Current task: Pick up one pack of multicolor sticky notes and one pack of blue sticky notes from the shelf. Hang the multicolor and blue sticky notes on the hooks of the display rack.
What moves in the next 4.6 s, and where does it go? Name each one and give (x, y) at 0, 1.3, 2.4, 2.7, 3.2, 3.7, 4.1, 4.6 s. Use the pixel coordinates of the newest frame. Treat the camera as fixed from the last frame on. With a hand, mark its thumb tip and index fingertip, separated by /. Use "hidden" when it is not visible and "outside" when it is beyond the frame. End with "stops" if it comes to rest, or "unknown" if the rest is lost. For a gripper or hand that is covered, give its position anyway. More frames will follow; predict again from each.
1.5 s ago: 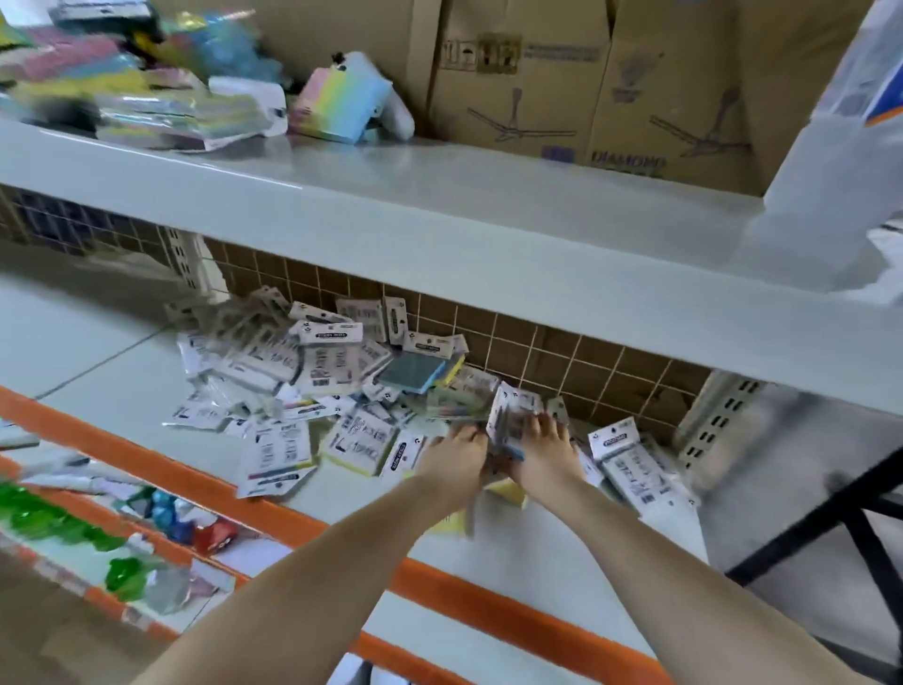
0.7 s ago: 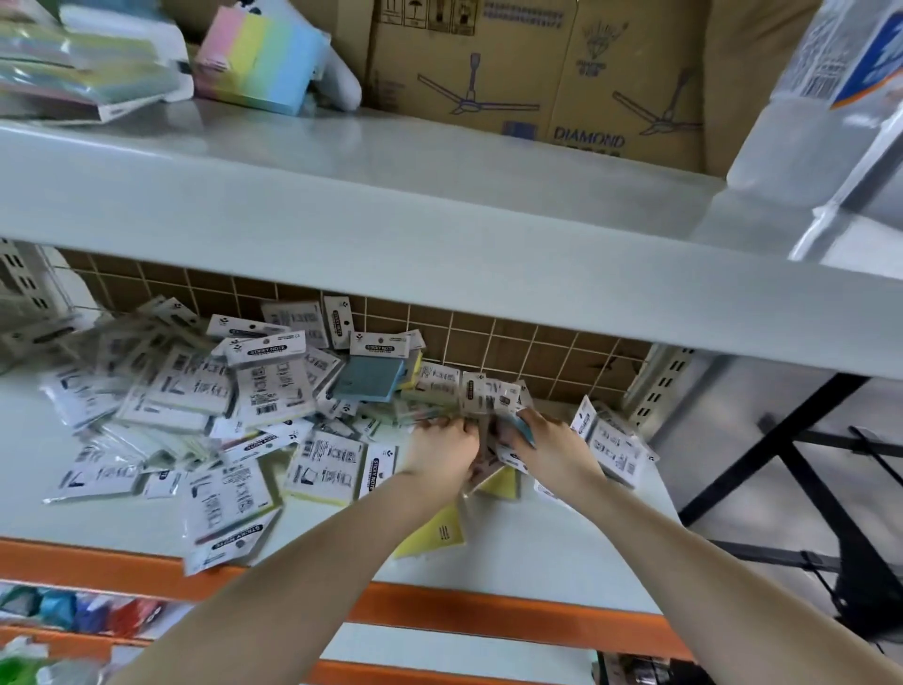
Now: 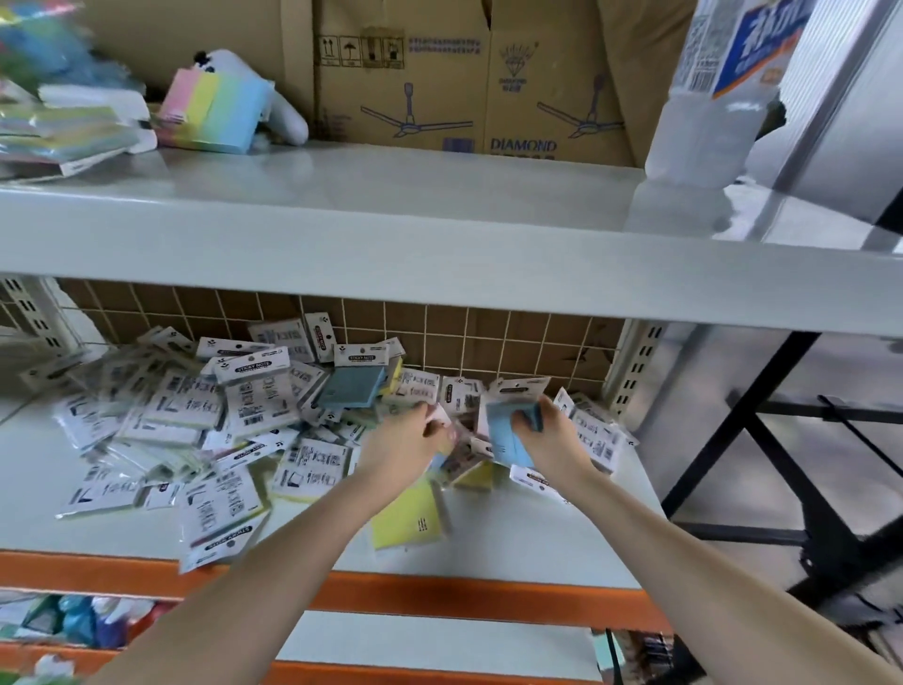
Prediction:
blue sticky note pack: (512, 424) (655, 480) outside outside outside outside outside outside
multicolor sticky note pack: (454, 449) (568, 475) outside outside outside outside outside outside
left hand: (446, 419)/(432, 432) (573, 446)/(600, 452) outside outside outside outside outside outside
right hand: (519, 415)/(518, 421) (666, 434)/(668, 434) outside outside outside outside outside outside

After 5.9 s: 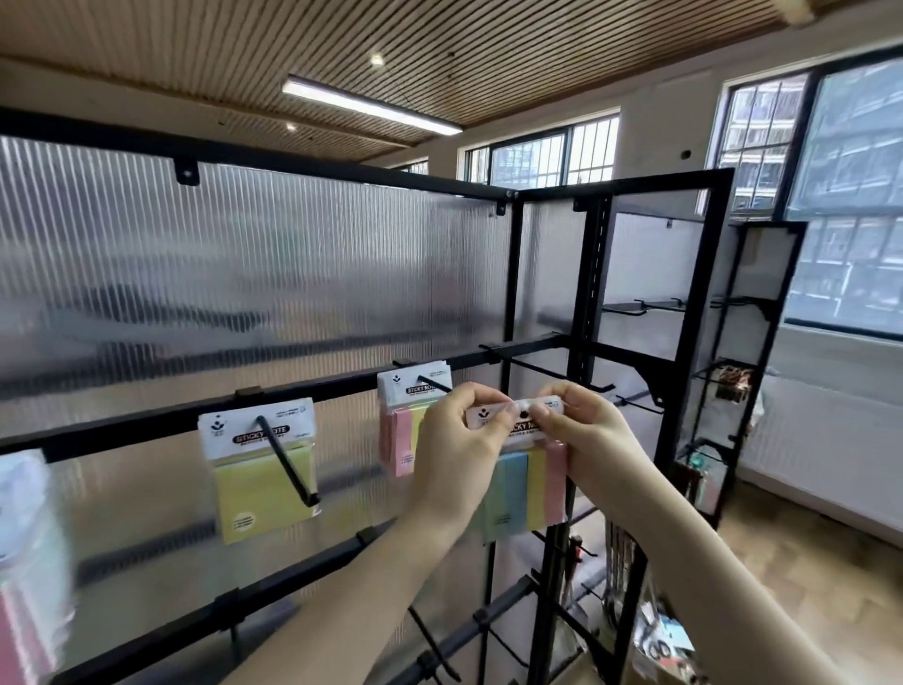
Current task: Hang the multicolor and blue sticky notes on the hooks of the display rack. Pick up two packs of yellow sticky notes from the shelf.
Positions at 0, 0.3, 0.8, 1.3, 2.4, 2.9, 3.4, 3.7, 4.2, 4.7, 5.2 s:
multicolor sticky note pack: (519, 473) (483, 463) (427, 420) stops
left hand: (518, 401)/(519, 408) (480, 400)/(480, 402) (414, 383)/(387, 377) (382, 505)/(380, 516) unknown
right hand: (529, 410)/(532, 410) (488, 407)/(492, 414) (432, 377)/(442, 373) (462, 479)/(468, 499) unknown

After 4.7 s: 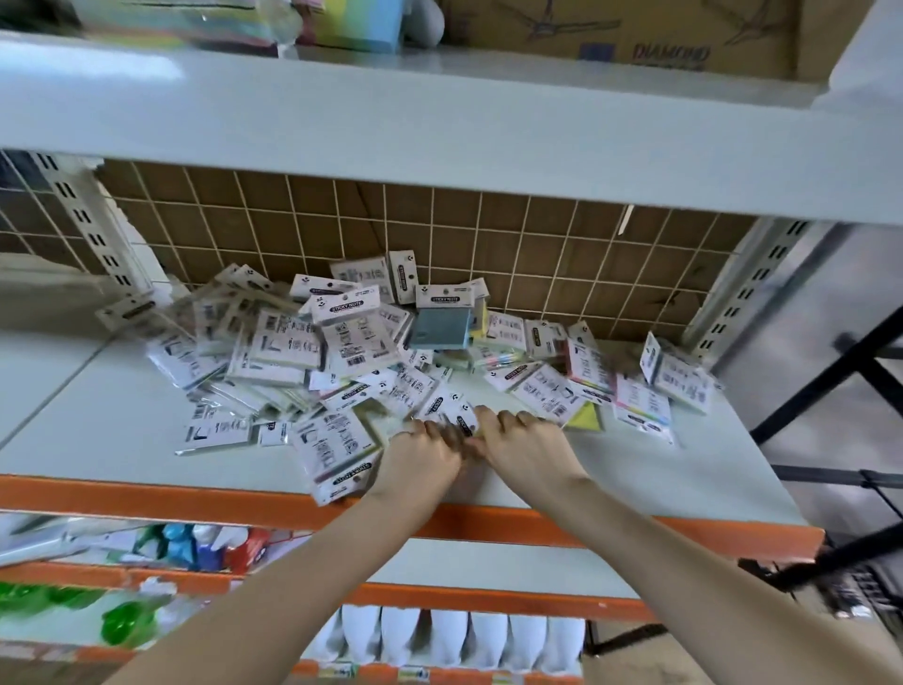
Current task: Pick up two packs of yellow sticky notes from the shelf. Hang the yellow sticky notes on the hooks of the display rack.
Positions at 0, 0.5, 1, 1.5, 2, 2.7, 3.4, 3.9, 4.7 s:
yellow strip sticky note pack: (440, 417) (422, 421) (430, 439) (430, 429) (522, 401) outside outside outside outside
yellow sticky note pack: (504, 428) (528, 444) (525, 451) (511, 429) (638, 404) outside outside outside outside
left hand: (427, 492)/(420, 467) (408, 383)/(402, 404) (425, 399)/(405, 419) (416, 393)/(405, 363) (509, 347)/(511, 358) outside outside outside outside
right hand: (477, 457)/(498, 429) (558, 410)/(542, 401) (544, 413)/(537, 390) (533, 419)/(524, 400) (664, 358)/(653, 365) outside outside outside outside

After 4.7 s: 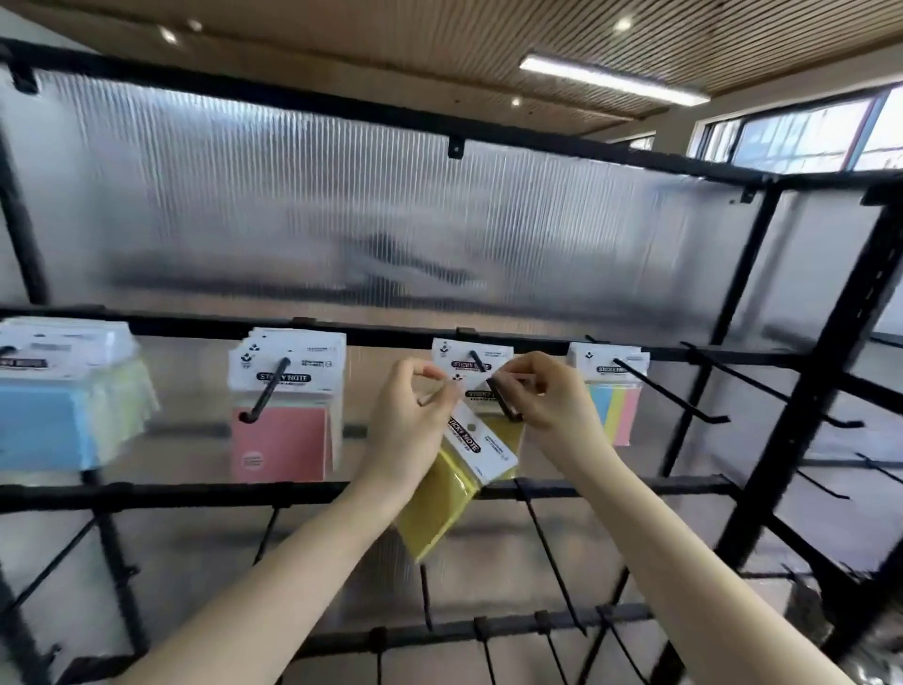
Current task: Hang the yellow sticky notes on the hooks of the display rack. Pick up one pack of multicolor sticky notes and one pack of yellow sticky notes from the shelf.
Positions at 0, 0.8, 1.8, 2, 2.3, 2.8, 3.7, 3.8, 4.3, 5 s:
yellow strip sticky note pack: (449, 483) (483, 485) (470, 409) (468, 402) stops
yellow sticky note pack: (497, 427) (479, 367) hidden hidden hidden hidden hidden hidden hidden hidden
left hand: (463, 378)/(448, 378) (485, 381)/(470, 370) (474, 367)/(455, 349) (459, 358)/(430, 359) (448, 372)/(424, 383) (384, 515)/(380, 533) outside unknown
right hand: (491, 373)/(496, 379) (567, 339)/(527, 371) (488, 375)/(504, 353) (492, 371)/(511, 353) (496, 377)/(517, 373) (432, 532)/(435, 539) outside outside outside outside

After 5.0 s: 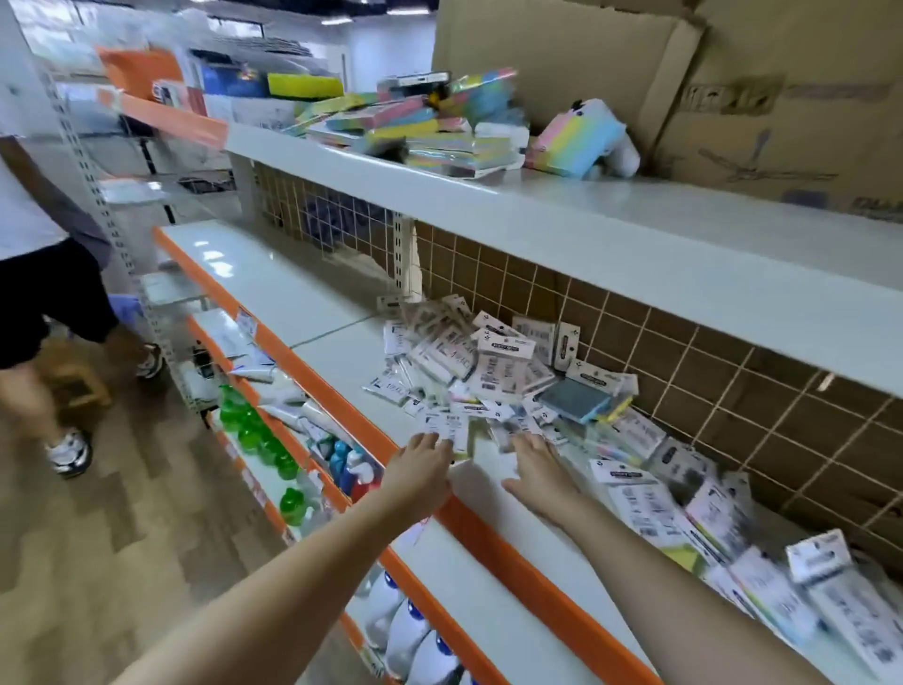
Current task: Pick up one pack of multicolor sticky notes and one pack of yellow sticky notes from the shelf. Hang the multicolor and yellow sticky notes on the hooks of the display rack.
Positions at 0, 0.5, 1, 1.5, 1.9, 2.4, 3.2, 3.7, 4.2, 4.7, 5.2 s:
multicolor sticky note pack: (446, 431) (447, 433) (458, 446) (490, 443) (572, 494) outside hidden hidden hidden hidden hidden
yellow sticky note pack: hidden (510, 448) (526, 481) (610, 517) (732, 594) outside hidden hidden hidden hidden hidden
left hand: (445, 471)/(449, 439) (450, 455)/(460, 429) (448, 442)/(460, 439) (487, 394)/(503, 394) (589, 427)/(600, 437) outside unknown
right hand: (506, 479)/(506, 448) (523, 458)/(516, 433) (523, 488)/(524, 493) (639, 485)/(634, 478) (746, 541)/(755, 532) unknown

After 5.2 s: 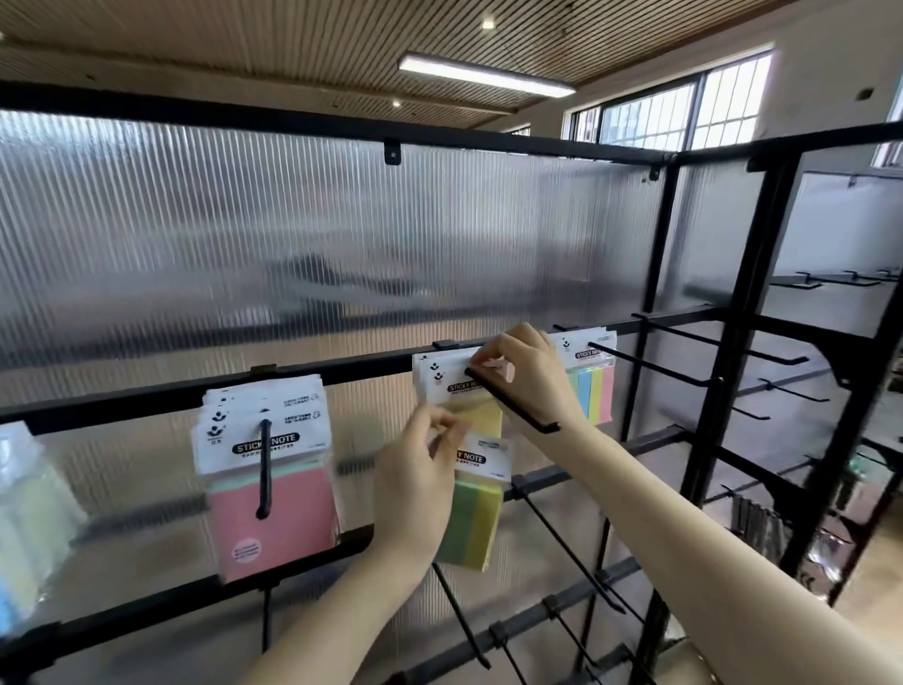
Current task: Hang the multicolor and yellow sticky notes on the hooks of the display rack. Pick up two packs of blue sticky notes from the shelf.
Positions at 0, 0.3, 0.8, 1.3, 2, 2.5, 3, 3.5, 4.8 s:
multicolor sticky note pack: (473, 508) (581, 535) (740, 462) (722, 435) (603, 388) (593, 386) (593, 386) hidden hidden
left hand: (469, 422)/(464, 427) (563, 446)/(593, 451) (740, 375)/(736, 371) (716, 363)/(727, 366) (591, 350)/(581, 351) (566, 390)/(555, 403) (528, 548)/(524, 566) outside unknown
right hand: (473, 367)/(477, 358) (568, 402)/(560, 408) (733, 379)/(751, 371) (716, 368)/(732, 367) (611, 336)/(608, 326) (622, 369)/(630, 377) (567, 514)/(566, 524) outside unknown

